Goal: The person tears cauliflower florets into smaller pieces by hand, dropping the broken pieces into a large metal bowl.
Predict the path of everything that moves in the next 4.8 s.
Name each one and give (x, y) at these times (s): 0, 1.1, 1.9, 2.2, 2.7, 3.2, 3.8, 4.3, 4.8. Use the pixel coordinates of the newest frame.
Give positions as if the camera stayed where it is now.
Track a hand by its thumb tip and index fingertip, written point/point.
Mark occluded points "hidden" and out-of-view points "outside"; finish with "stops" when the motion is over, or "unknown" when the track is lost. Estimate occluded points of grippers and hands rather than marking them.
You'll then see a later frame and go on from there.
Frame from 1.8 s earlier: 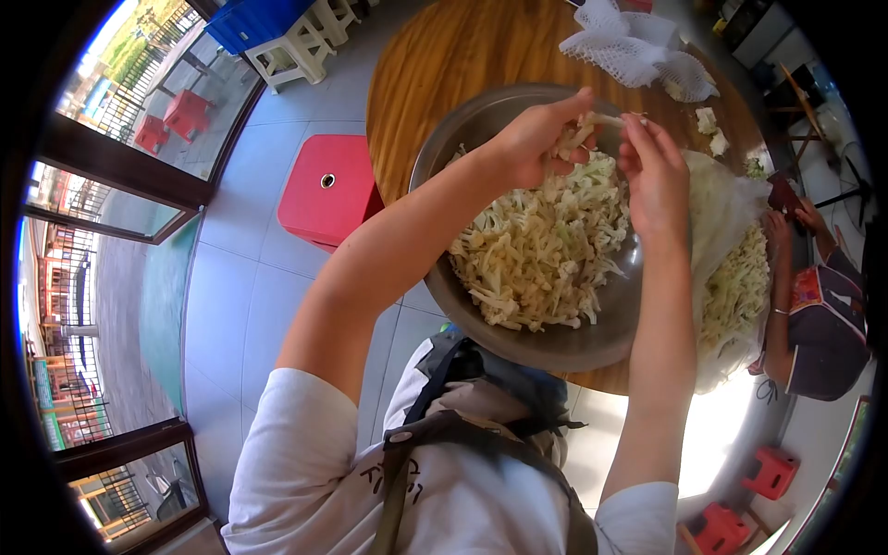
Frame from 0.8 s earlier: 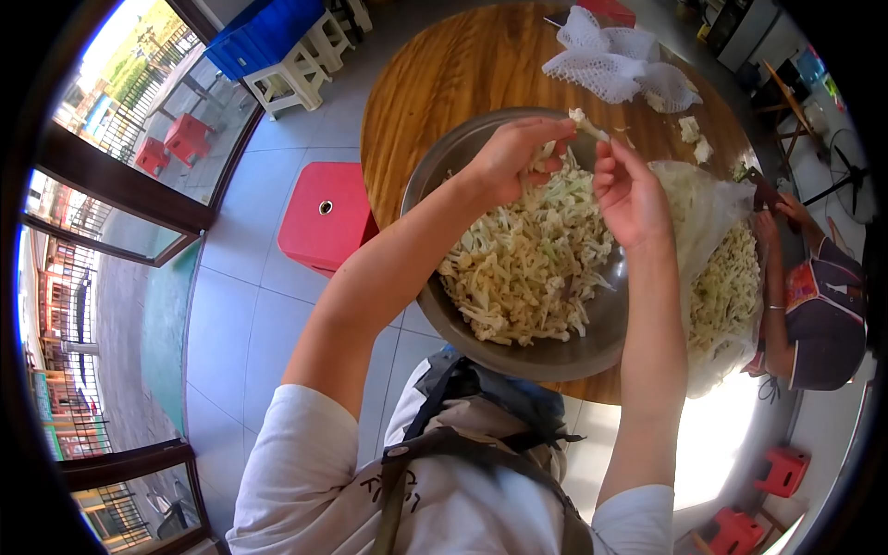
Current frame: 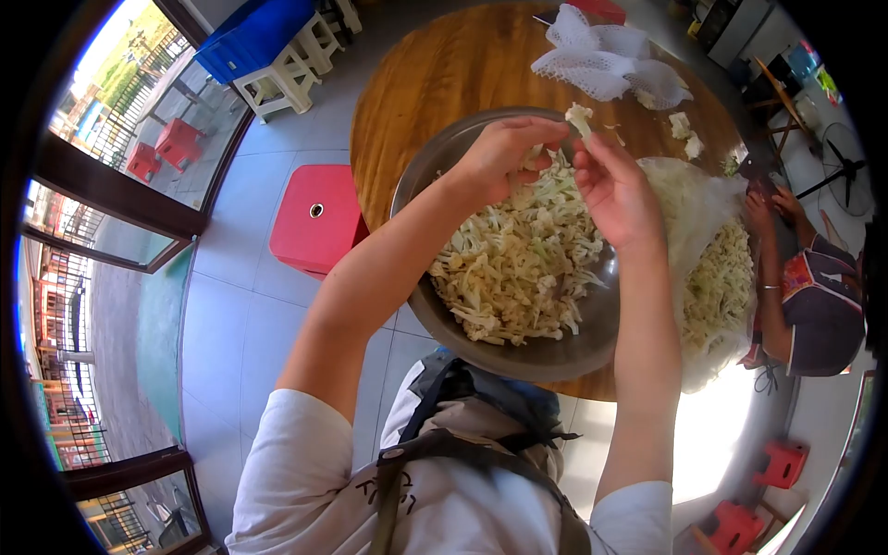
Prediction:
cauliflower floret with stem: (580, 119) (562, 123) (564, 122) (567, 124) (564, 122) (564, 123) (561, 128) (567, 129) (557, 120)
left hand: (556, 127)/(564, 131) (559, 126)/(558, 136) (562, 126)/(560, 137) (561, 131)/(565, 137) (565, 139)/(563, 142) (563, 138)/(560, 144) (561, 140)/(556, 151) (564, 142)/(562, 151) (552, 130)/(553, 140)
right hand: (599, 140)/(588, 131) (564, 153)/(564, 152) (566, 153)/(564, 152) (577, 150)/(570, 148) (575, 148)/(575, 142) (571, 150)/(573, 141) (571, 153)/(572, 144) (589, 145)/(578, 161) (567, 150)/(576, 130)

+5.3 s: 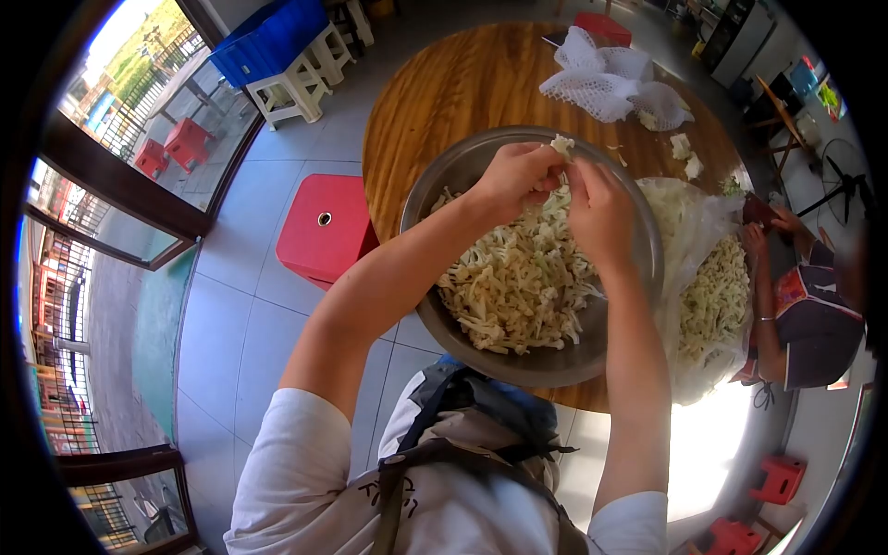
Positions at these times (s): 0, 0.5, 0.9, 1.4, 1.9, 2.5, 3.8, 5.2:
cauliflower floret with stem: (562, 146) (563, 148) (564, 154) (557, 150) (559, 150) (559, 145) (524, 152) (525, 153)
left hand: (559, 156)/(557, 165) (560, 157)/(558, 167) (558, 161)/(558, 171) (563, 163)/(563, 167) (561, 163)/(564, 169) (564, 148)/(564, 160) (528, 123)/(550, 140) (523, 116)/(549, 143)
right hand: (573, 171)/(575, 162) (574, 168)/(565, 180) (573, 170)/(564, 186) (575, 176)/(574, 167) (582, 169)/(570, 185) (573, 167)/(569, 174) (567, 164)/(551, 175) (605, 154)/(602, 148)

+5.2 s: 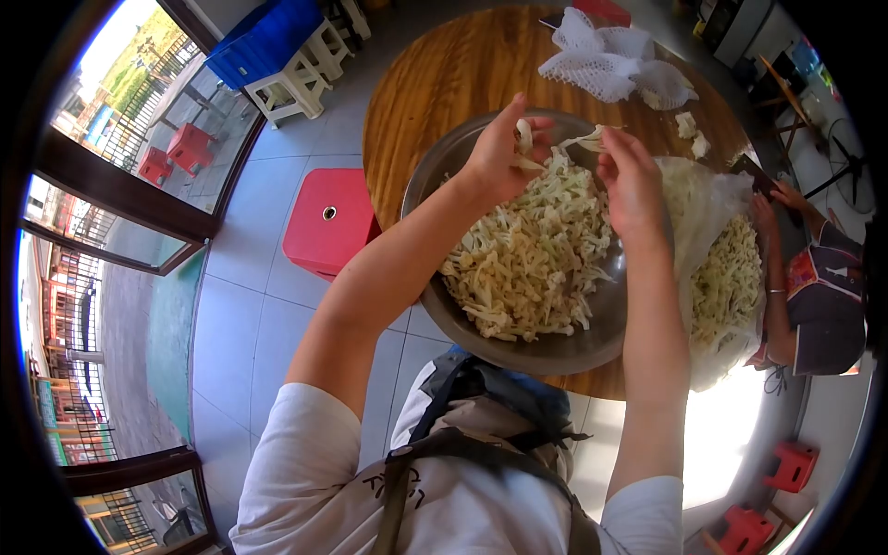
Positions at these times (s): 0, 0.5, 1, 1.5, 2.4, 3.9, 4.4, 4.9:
left hand: (519, 97)/(548, 123) (553, 116)/(569, 156) (559, 128)/(573, 144) (548, 125)/(565, 141) (542, 133)/(554, 138) (538, 127)/(549, 141) (582, 292)/(589, 255) (542, 329)/(571, 284)
right hand: (607, 132)/(603, 126) (558, 152)/(561, 153) (600, 137)/(597, 136) (586, 141)/(589, 140) (575, 143)/(577, 129) (565, 153)/(566, 153) (601, 139)/(605, 135) (595, 140)/(601, 136)

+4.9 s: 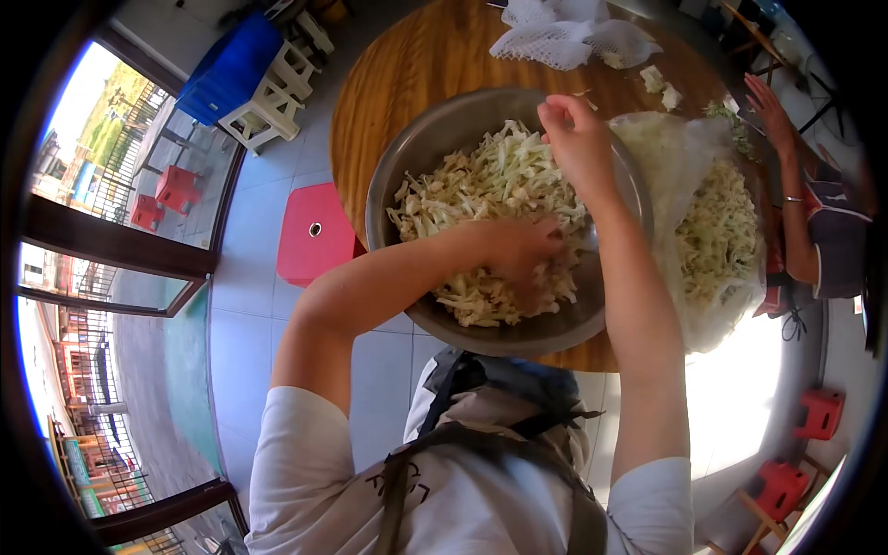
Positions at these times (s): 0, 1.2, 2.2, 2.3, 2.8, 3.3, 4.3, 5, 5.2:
handful of cauliflower pieces: (544, 250) (502, 142) (492, 150) stops
left hand: (525, 310)/(549, 260) (497, 104)/(537, 116) (504, 110)/(508, 111) (503, 109)/(506, 109) (512, 125)/(513, 122) (509, 121)/(513, 123) (499, 113)/(512, 124) (500, 114)/(513, 129) (499, 106)/(510, 125)
right hand: (542, 108)/(550, 103) (546, 107)/(540, 113) (547, 104)/(540, 95) (546, 105)/(540, 89) (526, 111)/(522, 91) (529, 110)/(519, 106) (553, 92)/(544, 99) (499, 125)/(503, 116) (509, 126)/(513, 120)

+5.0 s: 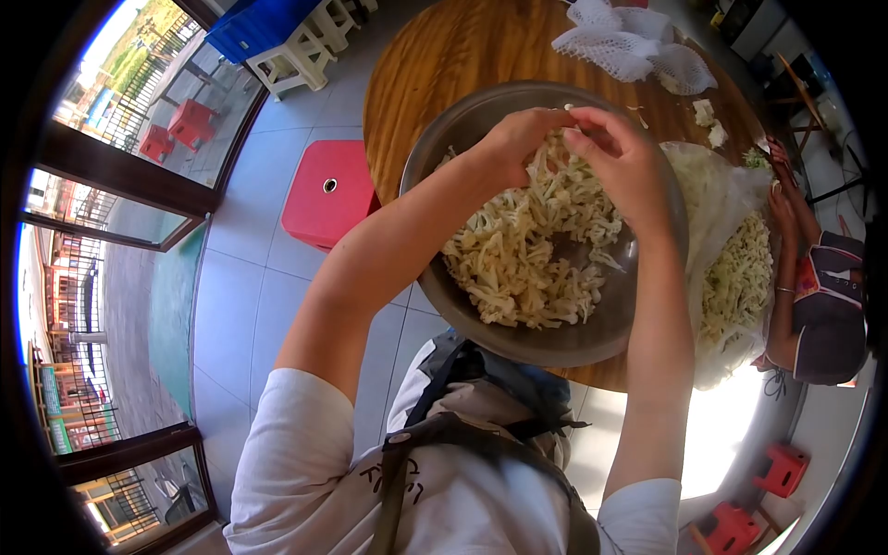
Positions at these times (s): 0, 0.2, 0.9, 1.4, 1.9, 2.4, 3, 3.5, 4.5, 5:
left hand: (569, 113)/(577, 131) (572, 105)/(579, 128) (558, 92)/(573, 106) (571, 100)/(591, 119) (561, 90)/(571, 114) (568, 96)/(583, 122) (563, 94)/(579, 124) (565, 96)/(585, 131) (554, 88)/(570, 120) (567, 96)/(571, 128)
right hand: (577, 126)/(578, 117) (581, 129)/(583, 123) (607, 115)/(607, 113) (596, 120)/(591, 115) (608, 119)/(609, 117) (611, 112)/(600, 114) (589, 122)/(587, 117) (608, 118)/(603, 117) (571, 130)/(568, 120) (611, 108)/(604, 109)

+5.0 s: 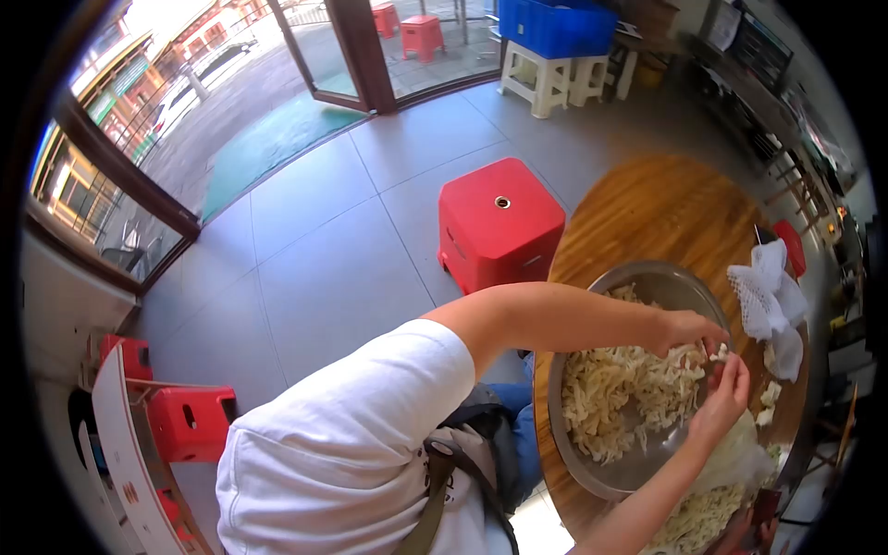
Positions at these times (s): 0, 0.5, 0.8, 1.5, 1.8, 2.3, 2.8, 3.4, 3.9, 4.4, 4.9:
handful of cauliflower pieces: (690, 361) (686, 365) (688, 362) (697, 359) (697, 360) (699, 363) (694, 361) (691, 360) (689, 334) (701, 344) (703, 336)
left hand: (725, 332)/(710, 350) (723, 357)/(715, 366) (724, 345)/(717, 357) (725, 343)/(715, 358) (726, 347)/(715, 361) (730, 350)/(721, 365) (727, 345)/(719, 359) (726, 341)/(719, 358) (711, 300)/(709, 316) (725, 325)/(717, 340) (724, 326)/(721, 334)
right hand: (736, 358)/(731, 354) (733, 360)/(727, 357) (755, 373)/(741, 364) (739, 365)/(733, 365) (737, 364)/(731, 366) (735, 363)/(730, 365) (736, 360)/(728, 362) (728, 359)/(725, 356) (679, 353)/(709, 327) (707, 351)/(717, 342) (712, 353)/(721, 346)

